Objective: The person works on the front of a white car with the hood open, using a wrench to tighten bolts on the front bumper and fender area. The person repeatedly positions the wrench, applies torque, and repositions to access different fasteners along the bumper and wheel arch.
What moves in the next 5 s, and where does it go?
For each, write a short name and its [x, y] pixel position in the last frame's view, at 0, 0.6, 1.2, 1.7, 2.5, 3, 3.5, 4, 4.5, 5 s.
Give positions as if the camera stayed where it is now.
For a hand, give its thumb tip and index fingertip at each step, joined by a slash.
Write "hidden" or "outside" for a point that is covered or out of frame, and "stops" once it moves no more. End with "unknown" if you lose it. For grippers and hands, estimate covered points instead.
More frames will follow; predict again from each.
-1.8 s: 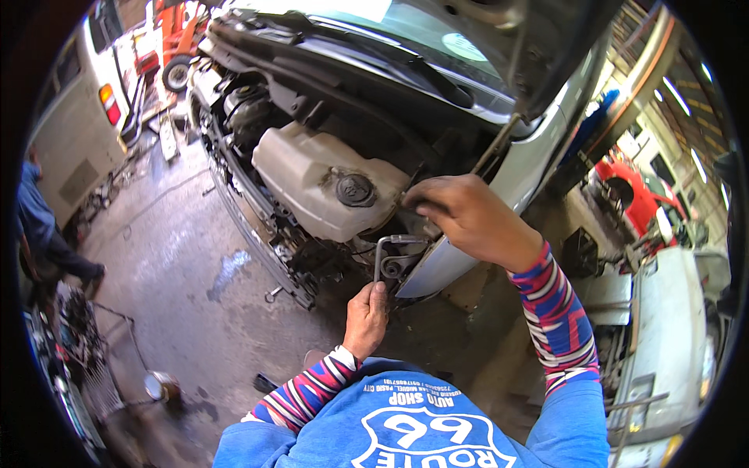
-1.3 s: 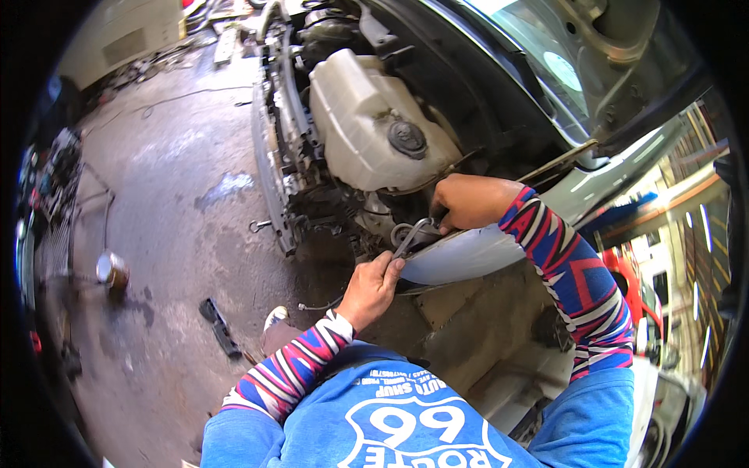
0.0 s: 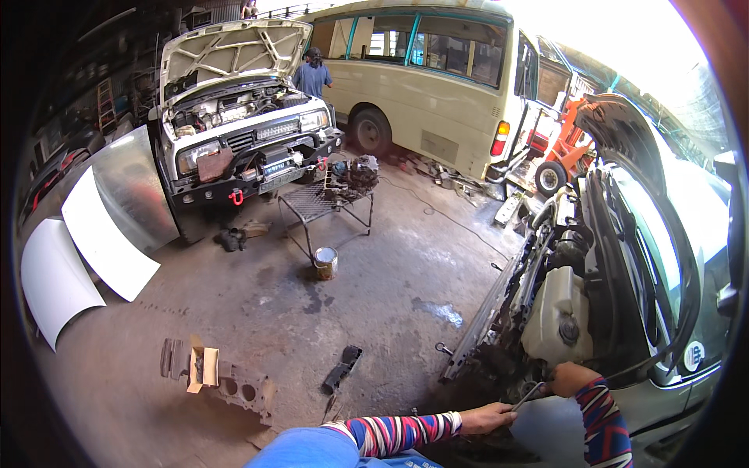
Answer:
left hand: [520, 415]/[516, 420] [518, 415]/[516, 427] [508, 398]/[508, 395] [509, 405]/[510, 401] [515, 410]/[516, 403] [509, 407]/[515, 391] [517, 419]/[522, 399] [525, 420]/[527, 409] [522, 410]/[513, 427] [525, 409]/[511, 431]

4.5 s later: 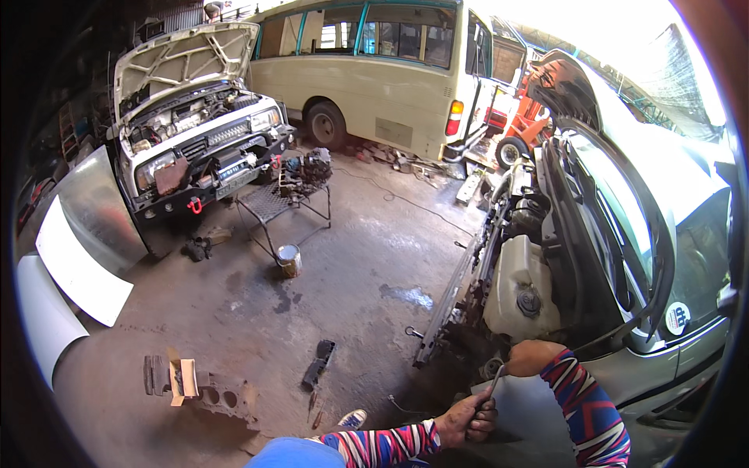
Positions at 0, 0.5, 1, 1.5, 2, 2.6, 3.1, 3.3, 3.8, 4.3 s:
L-shaped metal socket wrench: [493, 384] [496, 384] [495, 385] [496, 382] [499, 380] [510, 393] [539, 353] [522, 339] [532, 333] [506, 332]
left hand: [490, 388]/[482, 408] [492, 388]/[480, 412] [488, 387]/[476, 412] [487, 388]/[476, 414] [493, 388]/[480, 414] [513, 373]/[526, 381] [528, 350]/[540, 377] [505, 367]/[507, 365] [513, 358]/[515, 352] [485, 332]/[488, 334]
right hand: [504, 372]/[516, 368] [502, 369]/[518, 368] [497, 383]/[506, 374] [504, 419]/[478, 416] [504, 412]/[488, 416] [542, 397]/[543, 370] [543, 359]/[547, 352] [551, 306]/[555, 307] [550, 298]/[552, 303] [542, 330]/[545, 332]

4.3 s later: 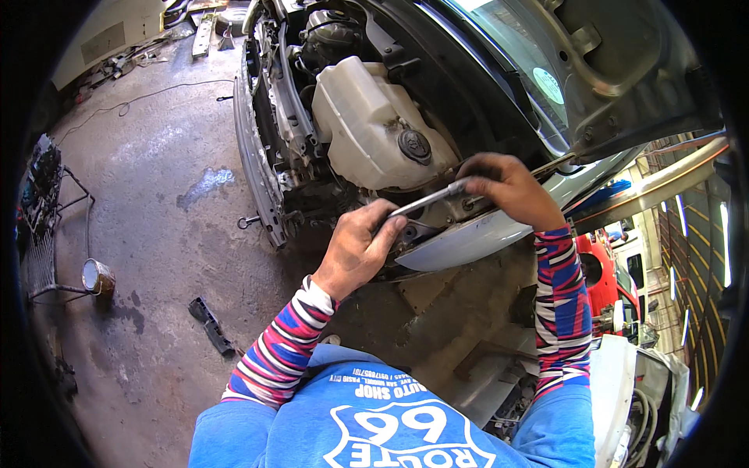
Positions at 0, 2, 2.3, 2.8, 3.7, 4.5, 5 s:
L-shaped metal socket wrench: [421, 202] [403, 226] [403, 223] [406, 221] [398, 223] [400, 222] [394, 224]
left hand: [400, 219]/[399, 216] [382, 239]/[390, 220] [384, 241]/[386, 224] [388, 235]/[395, 217] [392, 231]/[373, 236] [392, 256]/[393, 216] [380, 218]/[364, 206]
right hand: [467, 184]/[464, 180] [424, 236]/[435, 211] [419, 242]/[436, 210] [419, 235]/[430, 213] stops

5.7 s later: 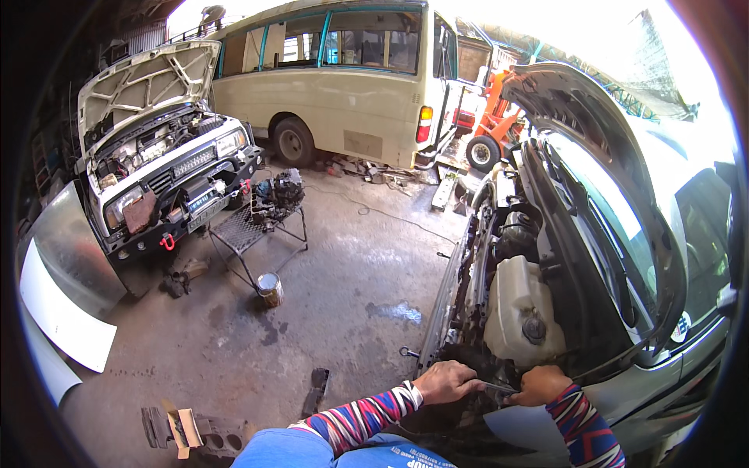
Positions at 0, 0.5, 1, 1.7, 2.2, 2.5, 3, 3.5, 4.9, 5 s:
left hand: [483, 386]/[473, 379] [487, 378]/[486, 370] [475, 394]/[490, 374] [475, 384]/[489, 356] [480, 380]/[496, 360] [478, 387]/[488, 365] [485, 387]/[471, 381] [476, 384]/[490, 364] [476, 381]/[495, 344] [480, 381]/[500, 347]

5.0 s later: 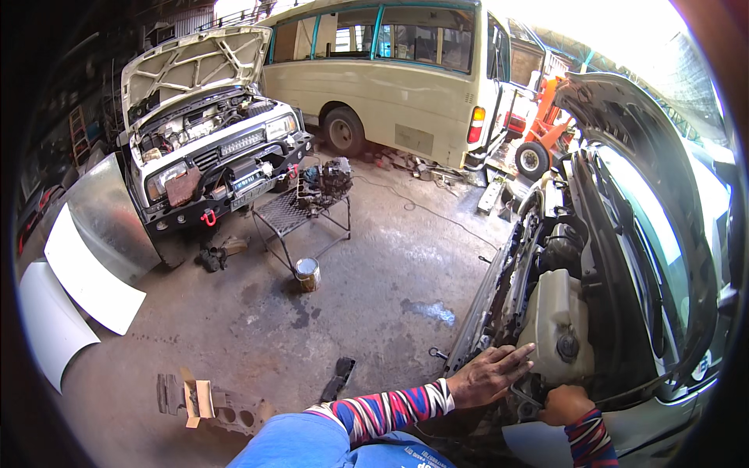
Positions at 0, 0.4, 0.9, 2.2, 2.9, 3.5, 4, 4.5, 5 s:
left hand: [506, 392]/[532, 361] [506, 399]/[520, 371] [514, 391]/[492, 410] [502, 391]/[529, 360] [513, 397]/[500, 389] [485, 405]/[518, 379] [525, 382]/[504, 385] [499, 392]/[523, 364] [501, 396]/[522, 371]

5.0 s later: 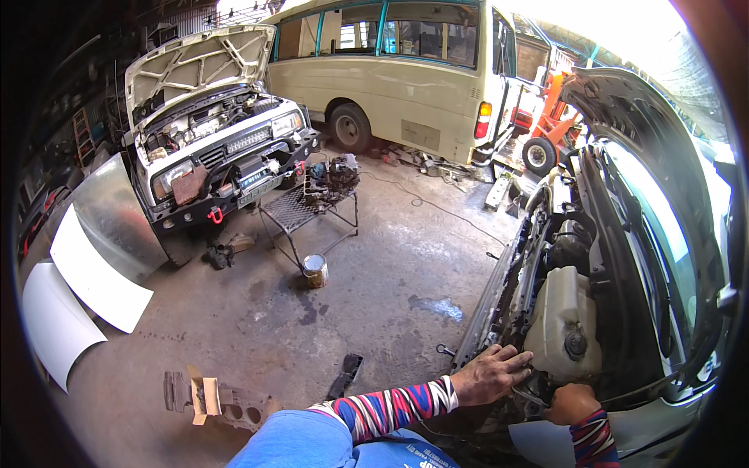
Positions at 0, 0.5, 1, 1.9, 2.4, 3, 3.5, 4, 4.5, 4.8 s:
left hand: [508, 394]/[530, 369] [508, 396]/[528, 371] [510, 396]/[517, 383] [517, 395]/[505, 404] unknown

